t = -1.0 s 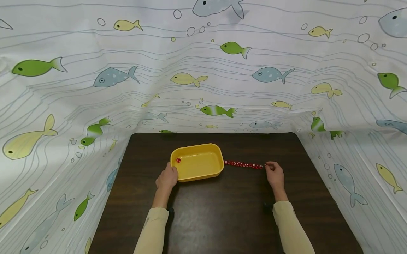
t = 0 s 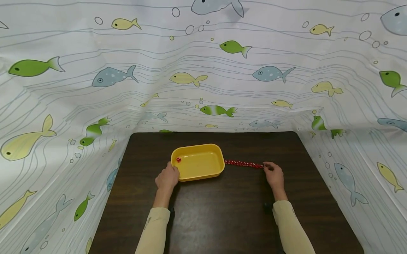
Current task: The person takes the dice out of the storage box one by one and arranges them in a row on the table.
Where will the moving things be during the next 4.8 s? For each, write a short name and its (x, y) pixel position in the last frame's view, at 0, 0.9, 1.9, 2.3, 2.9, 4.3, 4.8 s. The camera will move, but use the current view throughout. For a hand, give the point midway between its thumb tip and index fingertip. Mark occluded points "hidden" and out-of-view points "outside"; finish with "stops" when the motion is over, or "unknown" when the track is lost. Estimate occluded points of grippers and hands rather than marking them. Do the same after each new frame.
right hand: (262, 166) (255, 155) (213, 150) (198, 152) (181, 158) (173, 165) (174, 163)

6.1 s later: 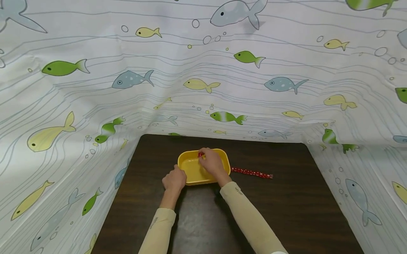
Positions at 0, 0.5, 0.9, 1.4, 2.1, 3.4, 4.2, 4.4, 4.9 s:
red die with white pips: (200, 154) (208, 153) (213, 152) (221, 152) (234, 154) (256, 160) (269, 164) (271, 165) (276, 169)
right hand: (195, 157) (203, 155) (208, 154) (216, 154) (230, 155) (253, 161) (267, 164) (270, 165) (274, 169)

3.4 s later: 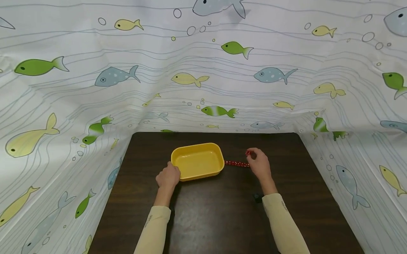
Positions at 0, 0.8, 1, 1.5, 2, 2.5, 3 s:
red die with white pips: (249, 153) (261, 156) (264, 157) (269, 160) (270, 164) (269, 166) (268, 167)
right hand: (246, 154) (259, 156) (262, 157) (267, 161) (269, 164) (268, 167) (267, 167)

